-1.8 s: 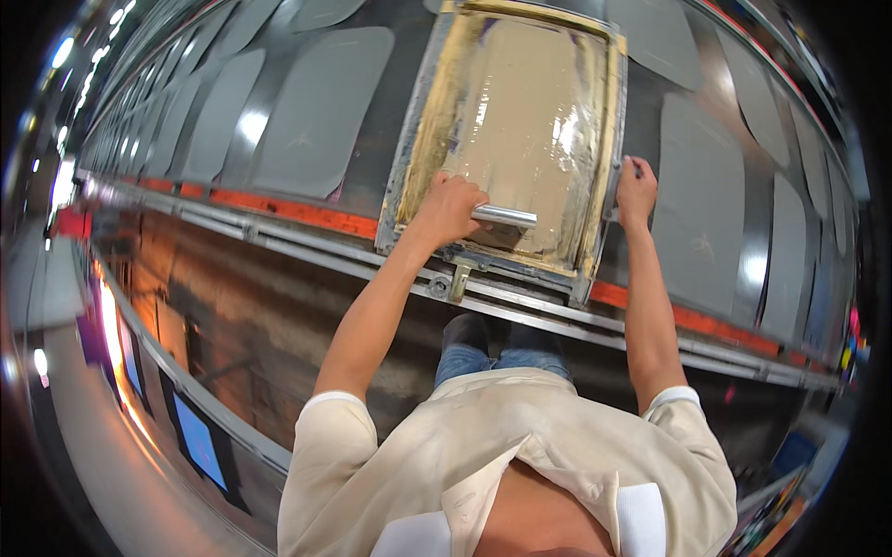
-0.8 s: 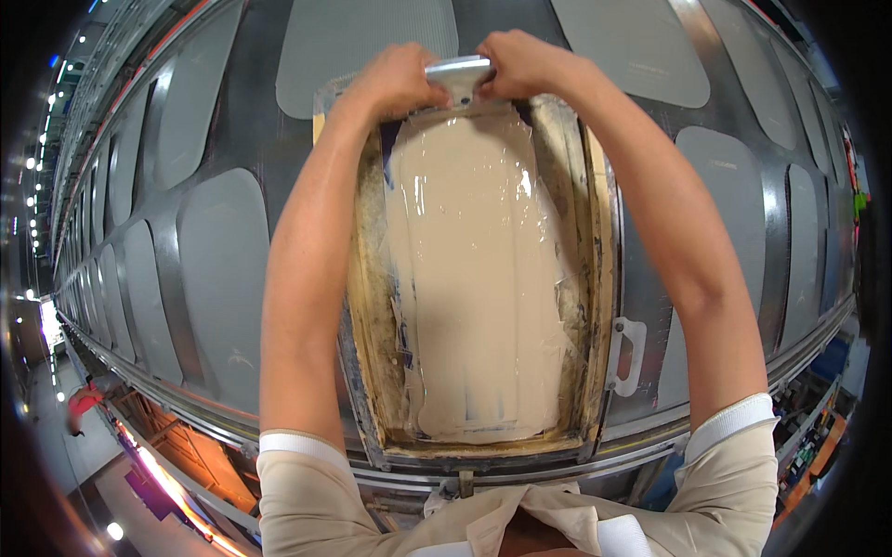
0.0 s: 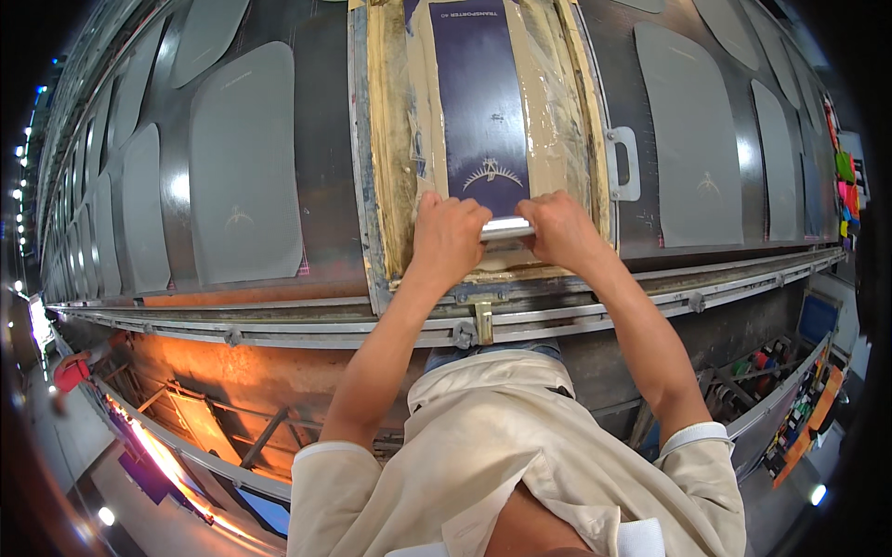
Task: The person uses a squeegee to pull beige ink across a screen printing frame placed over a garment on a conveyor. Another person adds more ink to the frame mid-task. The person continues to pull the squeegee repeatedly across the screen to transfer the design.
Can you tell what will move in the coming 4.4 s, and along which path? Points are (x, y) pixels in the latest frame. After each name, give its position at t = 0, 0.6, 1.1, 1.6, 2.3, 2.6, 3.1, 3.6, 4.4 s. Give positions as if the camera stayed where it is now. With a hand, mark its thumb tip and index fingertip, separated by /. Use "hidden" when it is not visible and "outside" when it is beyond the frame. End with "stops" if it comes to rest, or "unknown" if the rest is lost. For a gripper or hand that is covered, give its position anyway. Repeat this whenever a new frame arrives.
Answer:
metal-handled squeegee: (505, 230) (480, 30) outside (510, 208) (500, 244) (289, 254) (264, 286) (252, 79) (259, 94)
screen printing frame: (481, 123) (481, 123) (481, 123) (481, 123) (476, 108) (307, 139) (285, 154) (269, 154) (269, 154)
left hand: (476, 238)/(483, 225) (459, 40)/(459, 29) (457, 4)/outside (480, 210)/(487, 200) (461, 254)/(474, 237) (274, 262)/(277, 249) (252, 291)/(251, 279) (238, 92)/(240, 79) (247, 112)/(247, 100)
right hand: (527, 234)/(525, 220) (498, 41)/(499, 28) (487, 1)/outside (530, 214)/(529, 198) (625, 111)/(627, 109) (406, 118)/(413, 115) (363, 128)/(373, 125) (293, 86)/(310, 67) (270, 101)/(276, 87)

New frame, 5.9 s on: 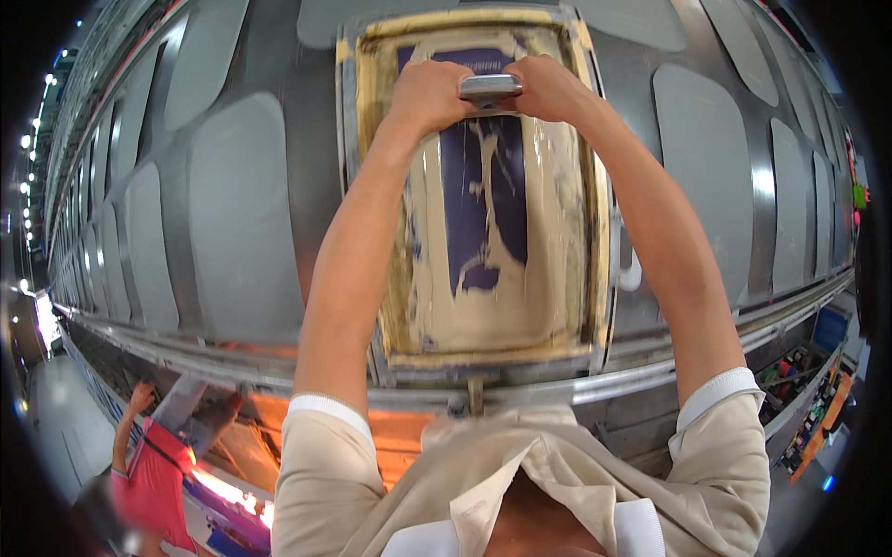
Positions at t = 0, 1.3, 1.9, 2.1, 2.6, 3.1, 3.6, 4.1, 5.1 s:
metal-handled squeegee: (489, 89) (490, 322) (494, 316) (478, 164) (462, 3) (488, 174) (493, 204) (469, 2) (503, 338)
screen printing frame: (482, 184) (453, 172) (472, 182) (469, 178) (469, 178) (469, 178) (469, 178) (469, 178) (482, 174)
left hand: (471, 107)/(467, 90) (468, 335)/(479, 324) (457, 324)/(478, 310) (437, 173)/(457, 153) (447, 20)/(440, 7) (461, 190)/(457, 178) (466, 216)/(464, 205) (451, 22)/(448, 6) (465, 340)/(473, 329)
right hand: (505, 103)/(511, 88) (616, 178)/(613, 179) (627, 198)/(629, 200) (608, 143)/(610, 132) (484, 19)/(491, 8) (515, 187)/(518, 173) (519, 212)/(523, 199) (491, 25)/(491, 15) (640, 183)/(643, 185)

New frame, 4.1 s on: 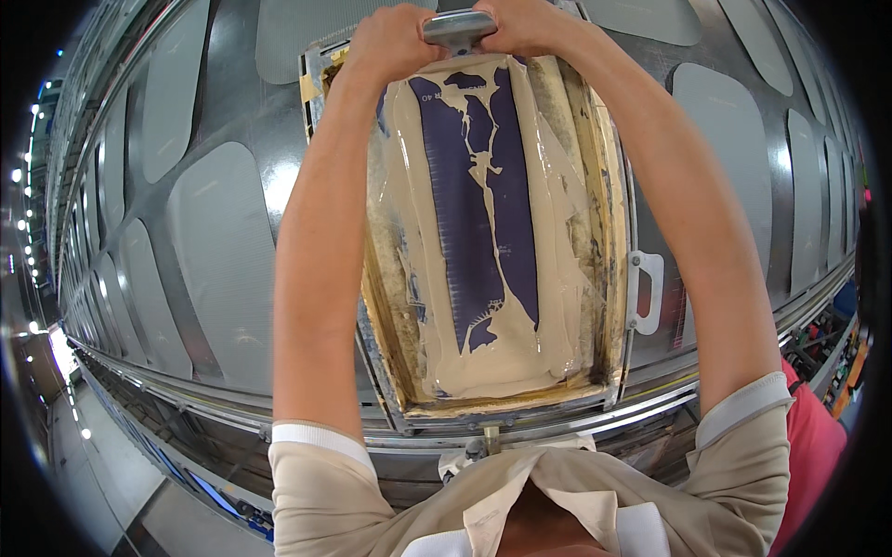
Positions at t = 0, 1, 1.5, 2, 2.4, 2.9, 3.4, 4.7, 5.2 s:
metal-handled squeegee: (459, 29) (523, 373) (360, 383) (289, 406) (234, 271) (208, 136) (262, 328) (247, 286) (283, 383)
screen printing frame: (479, 216) (492, 203) (348, 222) (283, 247) (281, 255) (281, 255) (281, 255) (281, 255) (300, 240)
left hand: (443, 57)/(437, 36) (488, 376)/(495, 368) (343, 386)/(344, 381) (277, 406)/(277, 402) (223, 281)/(221, 271) (207, 158)/(205, 138) (252, 332)/(246, 325) (238, 293)/(232, 288) (272, 383)/(270, 377)
right hand: (486, 53)/(485, 40) (651, 212)/(653, 209) (484, 240)/(493, 238) (342, 261)/(358, 257) (277, 237)/(295, 221) (220, 149)/(226, 127) (280, 332)/(271, 326) (264, 291)/(259, 283) (357, 253)/(382, 238)

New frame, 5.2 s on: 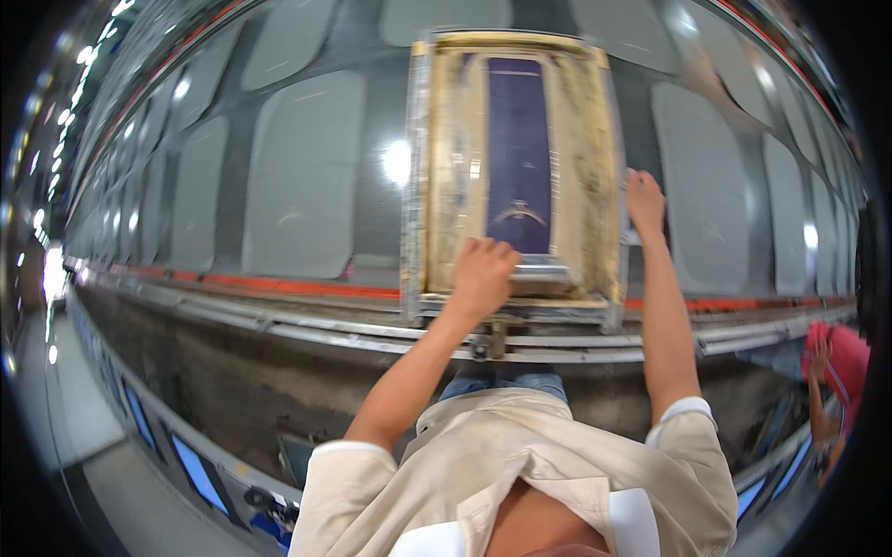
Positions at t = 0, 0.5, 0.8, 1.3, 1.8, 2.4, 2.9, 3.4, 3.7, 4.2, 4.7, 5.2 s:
metal-handled squeegee: (530, 270) (412, 261) (316, 275) (312, 220) (335, 59) (321, 188) (325, 130) (337, 64) (324, 161) (314, 266) (292, 259) (245, 276)
screen printing frame: (516, 173) (429, 154) (348, 160) (357, 168) (351, 171) (351, 171) (351, 171) (351, 171) (351, 171) (360, 171) (328, 162) (290, 167)
left hand: (503, 274)/(514, 262) (389, 268)/(399, 253) (301, 286)/(306, 271) (296, 224)/(302, 212) (325, 75)/(325, 64) (309, 198)/(311, 184) (312, 141)/(312, 132) (329, 79)/(330, 69) (312, 173)/(314, 161) (301, 266)/(304, 252) (277, 265)/(280, 252) (237, 278)/(238, 268)
right hand: (635, 169)/(642, 169) (538, 152)/(546, 159) (428, 147)/(438, 152) (423, 159)/(434, 162) (337, 66)/(348, 53) (335, 194)/(333, 185) (338, 138)/(337, 128) (347, 74)/(350, 65) (335, 169)/(338, 159) (423, 151)/(442, 156) (395, 153)/(406, 157) (332, 149)/(346, 152)

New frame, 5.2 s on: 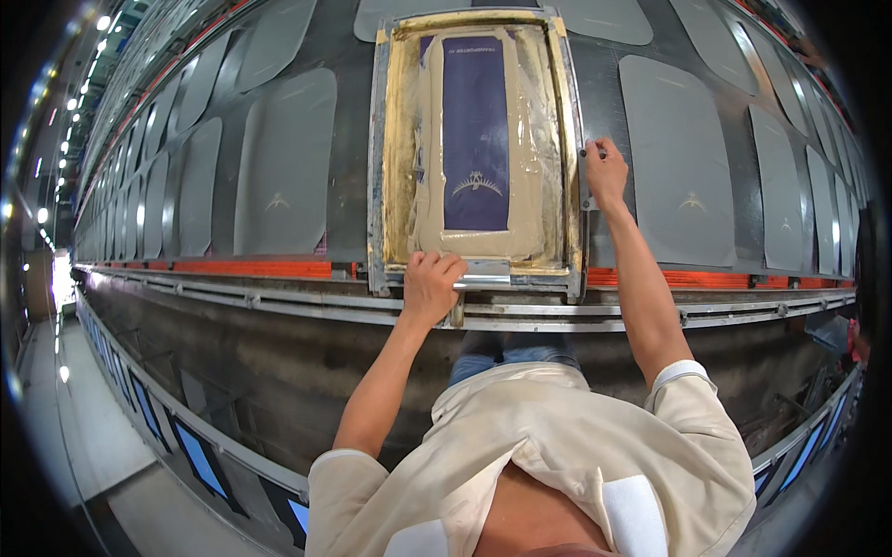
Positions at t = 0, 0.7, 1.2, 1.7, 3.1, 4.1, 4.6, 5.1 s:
metal-handled squeegee: (472, 276) (472, 39) (475, 78) (480, 206) (478, 236) (445, 286) (399, 154) (412, 19)
screen printing frame: (477, 148) (475, 148) (475, 148) (475, 148) (472, 150) (453, 149) (422, 143) (417, 140)
left hand: (453, 280)/(465, 266) (458, 50)/(456, 41) (462, 95)/(461, 83) (457, 211)/(462, 199) (458, 250)/(463, 232) (421, 294)/(434, 277) (374, 162)/(388, 149) (402, 33)/(404, 22)
right hand: (589, 140)/(591, 144) (485, 41)/(488, 28) (490, 91)/(493, 83) (499, 213)/(502, 203) (560, 150)/(575, 138) (575, 141)/(577, 147) (529, 137)/(543, 139) (424, 27)/(431, 18)

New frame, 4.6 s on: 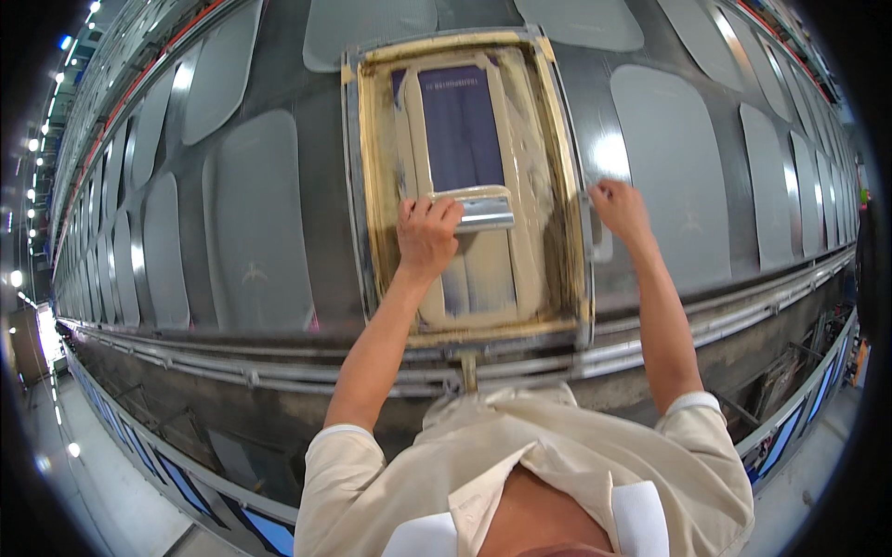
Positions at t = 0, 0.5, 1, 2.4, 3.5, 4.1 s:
metal-handled squeegee: (471, 214) (449, 47) (479, 180) (489, 214) (286, 316) (278, 273)
screen printing frame: (467, 184) (467, 185) (467, 185) (467, 185) (286, 214) (294, 212)
left hand: (443, 223)/(458, 209) (438, 64)/(436, 49) (457, 194)/(458, 181) (465, 225)/(467, 215) (283, 324)/(283, 316) (263, 277)/(267, 268)
right hand: (590, 185)/(597, 182) (467, 60)/(470, 47) (497, 187)/(496, 173) (502, 221)/(505, 205) (379, 189)/(392, 191) (369, 196)/(387, 194)

